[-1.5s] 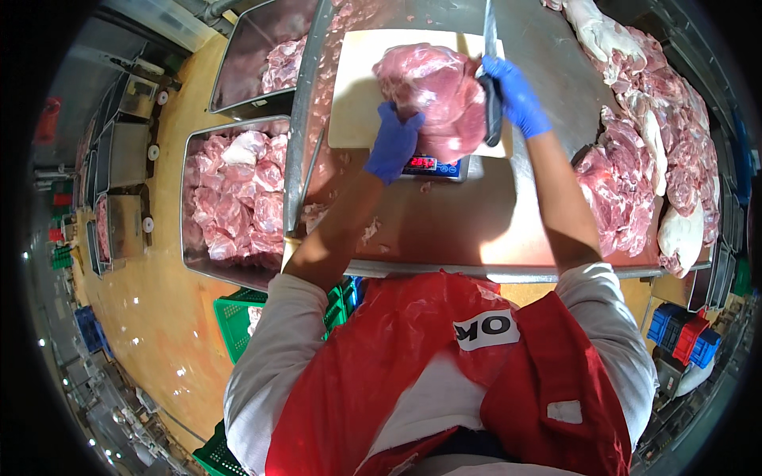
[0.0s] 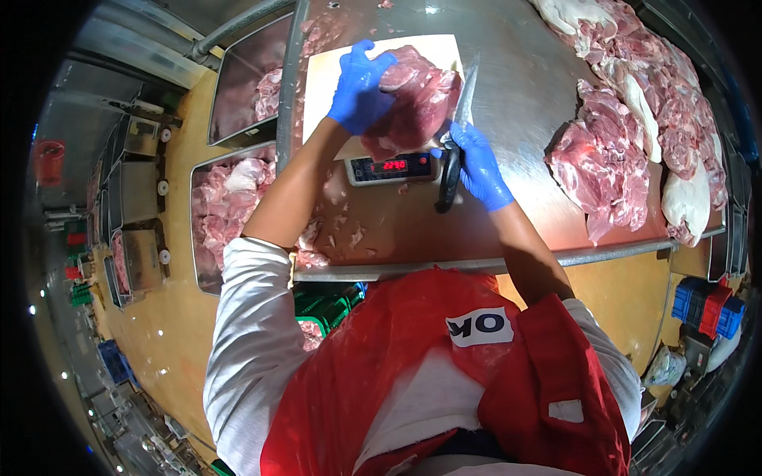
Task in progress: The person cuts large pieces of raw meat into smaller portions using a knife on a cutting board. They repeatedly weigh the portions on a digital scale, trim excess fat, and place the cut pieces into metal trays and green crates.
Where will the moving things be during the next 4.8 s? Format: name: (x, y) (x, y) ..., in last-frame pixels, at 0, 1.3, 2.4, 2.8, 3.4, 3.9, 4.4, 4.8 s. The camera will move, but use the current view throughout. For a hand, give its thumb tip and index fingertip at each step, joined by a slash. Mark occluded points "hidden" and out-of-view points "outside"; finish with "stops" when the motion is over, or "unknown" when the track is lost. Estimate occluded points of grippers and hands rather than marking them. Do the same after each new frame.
black-handled butcher knife: (460, 129) (475, 107) (462, 90) (441, 100) (407, 134) (378, 103) (446, 98) (503, 99)
large boneless piece of raw meat: (414, 101) (406, 78) (391, 89) (392, 84) (395, 82) (363, 98) (339, 109) (339, 109)
thick slice of raw meat: hidden hidden hidden hidden hidden hidden (409, 70) (354, 166)
left hand: (390, 86)/(393, 58) (378, 81)/(387, 69) (414, 110)/(409, 73) (376, 85)/(371, 56) (380, 81)/(368, 62) (385, 83)/(377, 63) (415, 75)/(406, 68) (345, 168)/(347, 144)
right hand: (454, 125)/(445, 125) (467, 106)/(470, 109) (454, 98)/(454, 96) (436, 102)/(436, 104) (397, 126)/(400, 129) (361, 110)/(363, 111) (380, 199)/(378, 191) (499, 106)/(504, 118)

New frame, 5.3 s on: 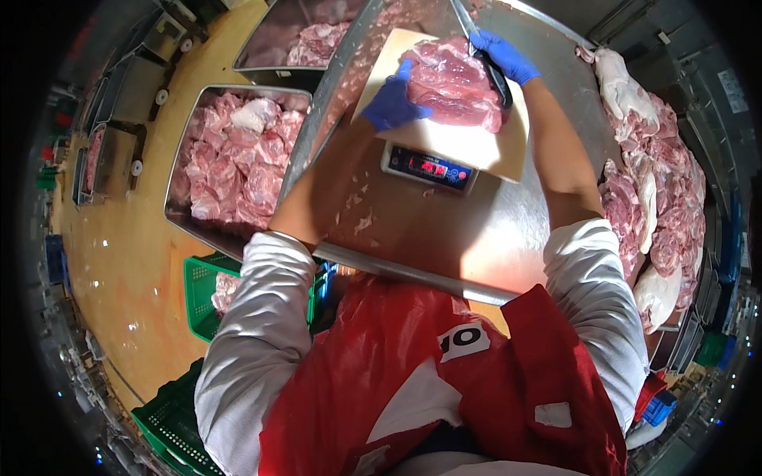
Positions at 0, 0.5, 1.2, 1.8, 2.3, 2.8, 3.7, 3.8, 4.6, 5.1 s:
black-handled butcher knife: (476, 43) (524, 65) (495, 116) (501, 93) (524, 116) (450, 110) (463, 120) (441, 121) (519, 141) (463, 106)
large boneless piece of raw meat: (454, 84) (470, 93) (453, 109) (440, 101) (442, 100) (445, 93) (445, 101) (443, 99) stops
small red meat offcut: hidden hidden hidden hidden hidden hidden hidden hidden (418, 148) (393, 201)
left hand: (427, 114)/(409, 68) (428, 94)/(434, 51) (409, 53)/(408, 41) (442, 121)/(419, 99) (448, 133)/(420, 110) (452, 137)/(440, 125) (418, 159)/(405, 162) (414, 163)/(401, 163) (324, 169)/(315, 169) (241, 61)/(232, 53)
right hand: (469, 38)/(466, 46) (513, 60)/(508, 70) (496, 105)/(484, 109) (500, 83)/(488, 85) (518, 127)/(515, 131) (468, 121)/(463, 111) (486, 133)/(482, 122) (461, 129)/(460, 120) (539, 153)/(543, 148) (463, 121)/(472, 114)

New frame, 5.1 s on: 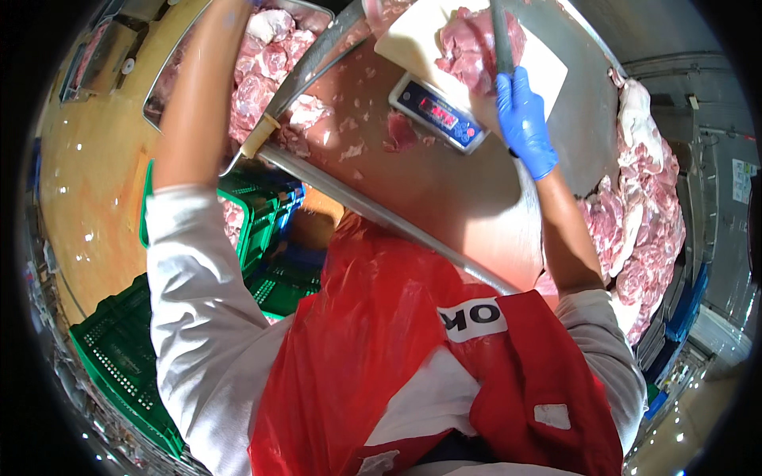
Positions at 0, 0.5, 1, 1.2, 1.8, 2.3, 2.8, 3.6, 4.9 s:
black-handled butcher knife: (505, 65) (555, 167) (550, 177) (544, 166) (456, 72) (521, 149) (552, 63) (544, 119) (521, 110)
large boneless piece of raw meat: (479, 49) (479, 49) (479, 49) (479, 49) (486, 48) (489, 53) (483, 46) (483, 64) (467, 70)
small red meat offcut: (400, 132) (409, 136) outside hidden hidden hidden hidden hidden hidden
small meat trimming: hidden hidden hidden hidden (442, 71) (375, 36) hidden hidden hidden
left hand: outside (405, 141)/(405, 122) outside outside (445, 75)/(439, 65) (373, 19)/(377, 25) (502, 76)/(450, 27) (480, 27)/(501, 10) (477, 52)/(467, 24)
right hand: (500, 79)/(510, 77) (549, 175)/(544, 181) (545, 184)/(537, 190) (537, 177)/(533, 183) (473, 93)/(475, 85) (536, 169)/(539, 162) (551, 58)/(541, 58) (542, 113)/(529, 109) (525, 107)/(510, 101)

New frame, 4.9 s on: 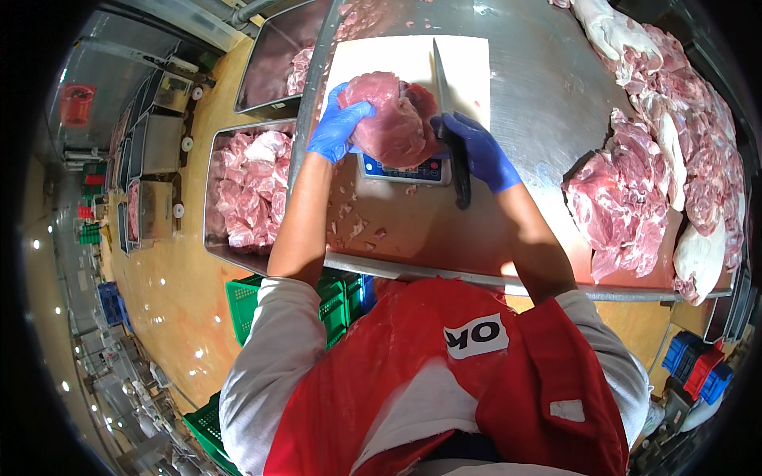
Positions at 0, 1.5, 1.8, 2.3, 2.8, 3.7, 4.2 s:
black-handled butcher knife: (449, 119) (408, 71) (445, 58) (392, 67) (469, 47) (371, 42) (446, 38)
large boneless piece of raw meat: (388, 118) (395, 103) (383, 106) (386, 105) (422, 77) (386, 91) (407, 72)
left hand: (373, 104)/(358, 83) (400, 108)/(370, 79) (343, 113)/(354, 81) (359, 107)/(348, 95) (376, 91)/(384, 87) (363, 68)/(373, 59) (385, 75)/(373, 60)
right hand: (448, 114)/(435, 119) (404, 73)/(405, 84) (438, 57)/(429, 62) (396, 75)/(397, 83) (466, 38)/(459, 47) (356, 40)/(363, 49) (437, 26)/(435, 36)

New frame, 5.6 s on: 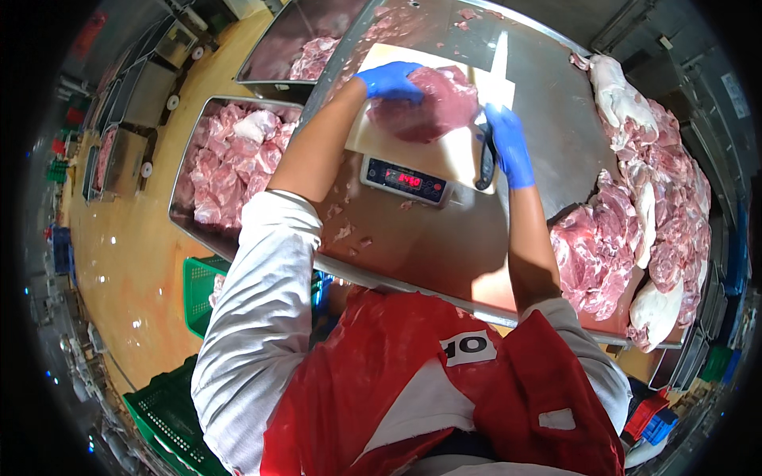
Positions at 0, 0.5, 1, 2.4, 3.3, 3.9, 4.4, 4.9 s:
black-handled butcher knife: (493, 113) (436, 126) (429, 134) (427, 134) (397, 114) (508, 162) (542, 144) (465, 132)
large boneless piece of raw meat: (425, 104) (452, 104) (449, 108) (447, 110) (443, 111) (439, 115) (439, 115) (432, 104)
pink meat trimming: hidden hidden hidden (402, 110) (383, 126) hidden hidden hidden
left hand: (417, 99)/(428, 82) (447, 100)/(478, 74) (449, 104)/(480, 80) (404, 118)/(397, 114) (380, 134)/(378, 123) (278, 29)/(279, 31) (374, 109)/(363, 86) (414, 93)/(423, 67)
right hand: (487, 102)/(479, 113) (443, 147)/(441, 137) (429, 144)/(434, 139) (433, 148)/(439, 143) (402, 126)/(411, 129) (512, 188)/(518, 185) (532, 150)/(529, 154) (460, 131)/(453, 134)

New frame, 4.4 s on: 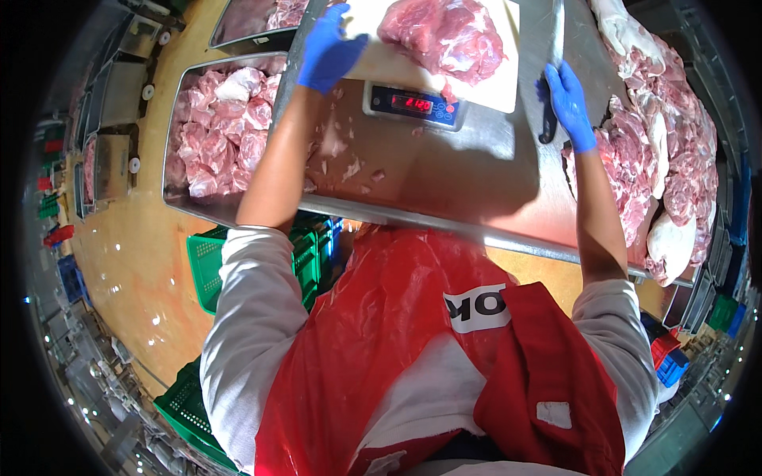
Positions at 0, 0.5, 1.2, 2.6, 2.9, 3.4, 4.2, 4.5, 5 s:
black-handled butcher knife: (555, 62) (474, 48) (430, 49) (458, 75) (514, 36) (458, 45) (438, 37) (543, 80) (435, 52)
large boneless piece of raw meat: (442, 37) (434, 23) (427, 15) (401, 30) (401, 30) (420, 16) (424, 15) stops
left hand: (369, 34)/(353, 13) (410, 16)/outside (403, 58)/(399, 54) (359, 54)/(358, 58) (411, 88)/(400, 71) (391, 38)/(392, 38) (416, 72)/(410, 62) (406, 73)/(398, 60) (421, 74)/(411, 62)
right hand: (546, 67)/(542, 72) (469, 47)/(461, 52) (448, 64)/(451, 60) (472, 85)/(473, 78) (516, 48)/(522, 46) (451, 46)/(447, 50) (457, 47)/(454, 35) (559, 90)/(557, 81) (449, 60)/(453, 55)

